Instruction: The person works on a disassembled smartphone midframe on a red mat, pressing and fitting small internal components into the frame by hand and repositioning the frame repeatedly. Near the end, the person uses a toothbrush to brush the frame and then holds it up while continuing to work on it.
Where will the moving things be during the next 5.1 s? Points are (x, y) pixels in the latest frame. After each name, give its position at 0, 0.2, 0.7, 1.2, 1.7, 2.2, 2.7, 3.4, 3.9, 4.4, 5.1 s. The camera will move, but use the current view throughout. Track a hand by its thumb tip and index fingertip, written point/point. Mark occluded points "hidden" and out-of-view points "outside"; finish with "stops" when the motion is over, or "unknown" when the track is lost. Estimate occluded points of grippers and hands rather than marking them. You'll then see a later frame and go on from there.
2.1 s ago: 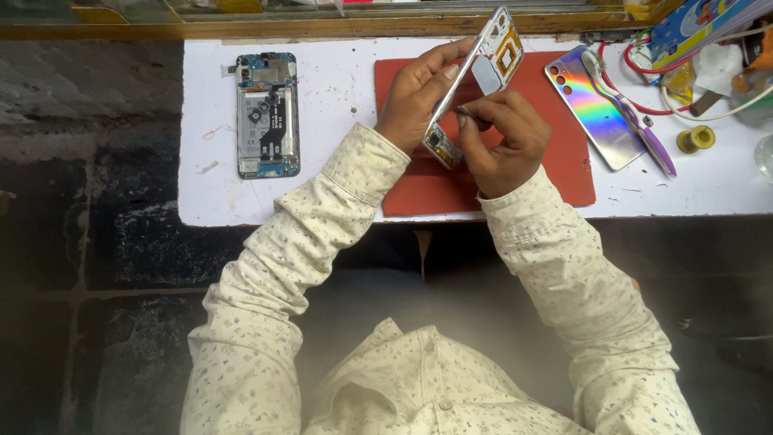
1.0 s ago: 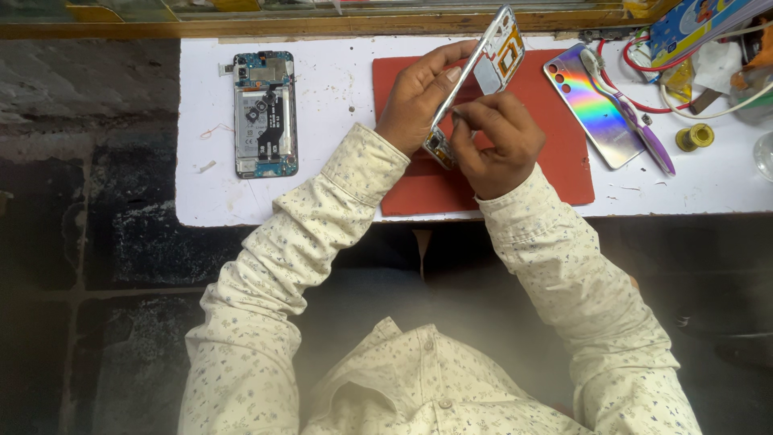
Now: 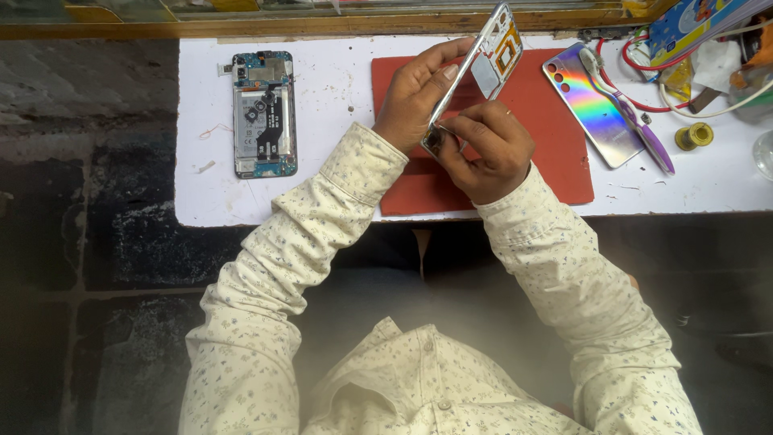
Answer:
silver smartphone midframe: (470, 85) (471, 86) (478, 96) (480, 100) (481, 102) (480, 106) (481, 106) (479, 106) (479, 103) (478, 95) (499, 86)
small flat metal blade: (441, 128) (445, 117) (475, 92) (480, 92) (479, 91) (477, 97) (473, 104) (468, 108) (445, 126) (519, 88) (580, 59)
left hand: (452, 68)/(473, 45) (453, 69)/(472, 46) (462, 77)/(485, 56) (462, 78)/(487, 58) (461, 80)/(485, 63) (460, 82)/(486, 62) (461, 83)/(487, 64) (460, 85)/(485, 66) (461, 79)/(488, 61) (459, 74)/(482, 51) (448, 81)/(463, 56)
right hand: (445, 133)/(446, 123) (455, 122)/(452, 112) (480, 98)/(481, 87) (483, 100)/(484, 87) (485, 100)/(487, 88) (480, 105)/(482, 92) (476, 110)/(478, 99) (475, 113)/(476, 101) (455, 132)/(450, 119) (519, 96)/(522, 85) (577, 60)/(579, 59)

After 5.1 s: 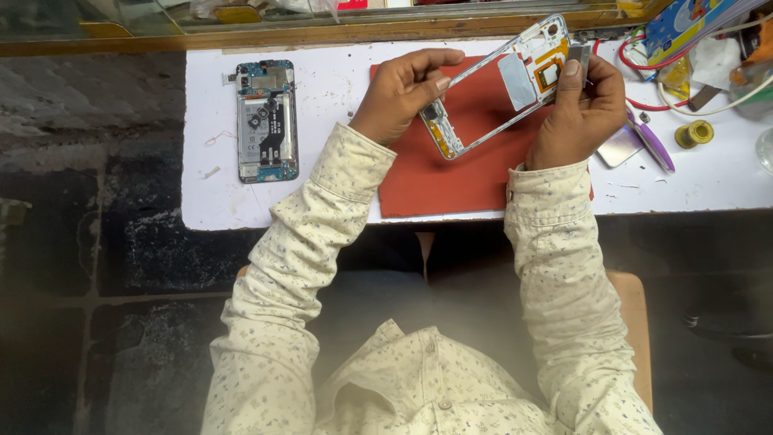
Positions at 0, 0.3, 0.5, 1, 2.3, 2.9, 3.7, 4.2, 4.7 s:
silver smartphone midframe: (498, 88) (493, 88) (484, 89) (477, 90) (690, 98) (493, 236) (482, 284) (484, 287) (487, 241)
small flat metal blade: (579, 60) (571, 69) (555, 81) (547, 76) outside (534, 166) (509, 231) (476, 254) (472, 233)
left hand: (447, 84)/(462, 60) (444, 74)/(446, 83) (447, 68)/(425, 88) (428, 53)/(410, 100) (543, 161)/(520, 83) (431, 191)/(482, 174) (412, 225)/(480, 190) (418, 242)/(485, 202) (427, 213)/(495, 165)
right hand: (575, 61)/(578, 60) (566, 70)/(570, 64) (548, 78)/(551, 73) (540, 76)/(541, 72) outside (540, 176)/(537, 163) (511, 241)/(510, 230) (480, 261)/(483, 251) (475, 237)/(480, 230)

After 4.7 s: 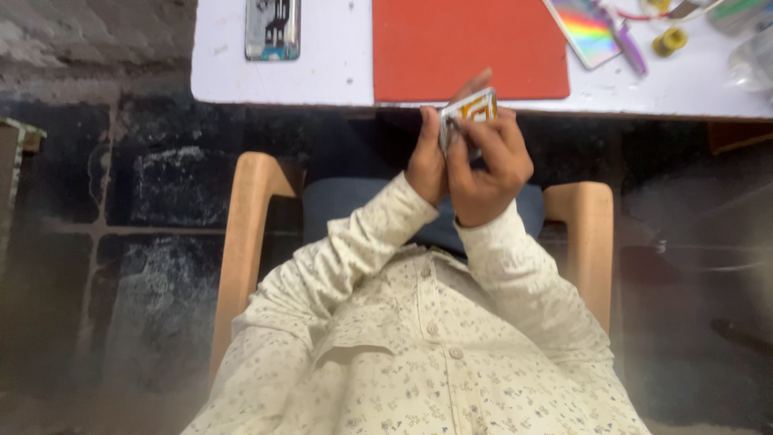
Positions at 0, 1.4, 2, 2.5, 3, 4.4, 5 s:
silver smartphone midframe: (471, 145) (484, 25) stops
small flat metal blade: (455, 124) (440, 7) (441, 6) (442, 9) (440, 13) (442, 8) outside
left hand: (416, 107)/(484, 76) outside outside outside outside outside outside
right hand: (458, 131)/(463, 120) (446, 9)/(447, 2) (448, 5)/outside (449, 14)/(450, 3) (444, 15)/(447, 7) (447, 12)/(448, 6) outside

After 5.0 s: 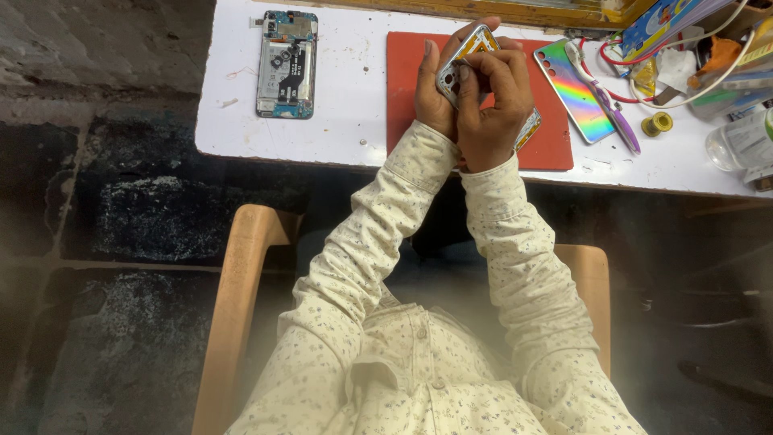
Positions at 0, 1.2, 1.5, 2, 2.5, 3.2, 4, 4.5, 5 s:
small flat metal blade: (459, 65) (456, 73) (462, 65) (471, 56) (494, 36) (485, 44) (539, 63) (463, 83) (452, 81)
left hand: (420, 43)/(489, 26) (443, 50)/(496, 18) (440, 49)/(496, 13) (440, 49)/(495, 22) (443, 51)/(490, 26) (442, 55)/(489, 25) (455, 94)/(459, 69) stops
right hand: (466, 67)/(468, 62) (461, 74)/(462, 67) (469, 67)/(469, 60) (476, 58)/(478, 51) (499, 34)/(498, 32) (488, 46)/(488, 46) (548, 63)/(544, 64) (467, 88)/(470, 75) (454, 88)/(458, 76)

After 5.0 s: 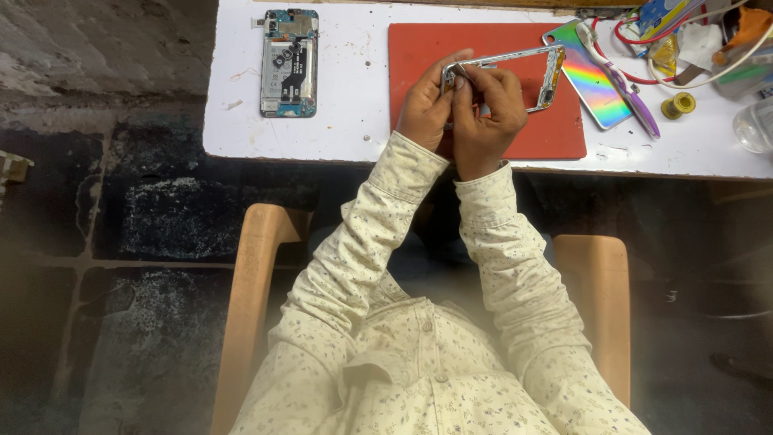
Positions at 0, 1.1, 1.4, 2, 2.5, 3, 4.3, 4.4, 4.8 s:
small flat metal blade: (458, 71) (504, 59) (521, 54) (519, 58) (506, 68) (517, 63) (519, 60) (523, 57) (510, 63)
right hand: (461, 79)/(464, 66) (508, 64)/(510, 57) (525, 59)/(527, 52) (522, 63)/(522, 62) (508, 72)/(509, 71) (518, 69)/(518, 68) (521, 65)/(522, 59) (525, 64)/(526, 58) (513, 68)/(514, 60)

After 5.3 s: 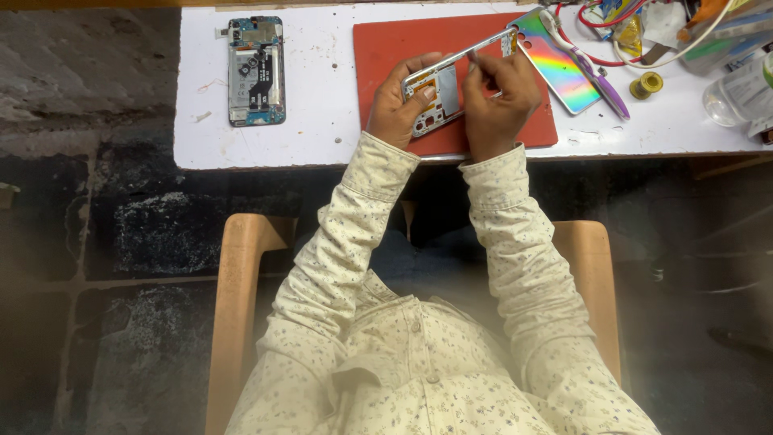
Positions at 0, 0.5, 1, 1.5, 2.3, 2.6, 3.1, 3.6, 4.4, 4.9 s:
small flat metal blade: (472, 58) (484, 52) (459, 65) (487, 48) (471, 56) (496, 43) (489, 45) (473, 51) (428, 77) (434, 73)
right hand: (475, 64)/(475, 54) (485, 60)/(483, 49) (465, 70)/(465, 63) (488, 56)/(487, 50) (475, 62)/(472, 54) (494, 49)/(494, 46) (492, 52)/(493, 52) (477, 56)/(479, 49) (434, 80)/(434, 72) (440, 76)/(439, 64)

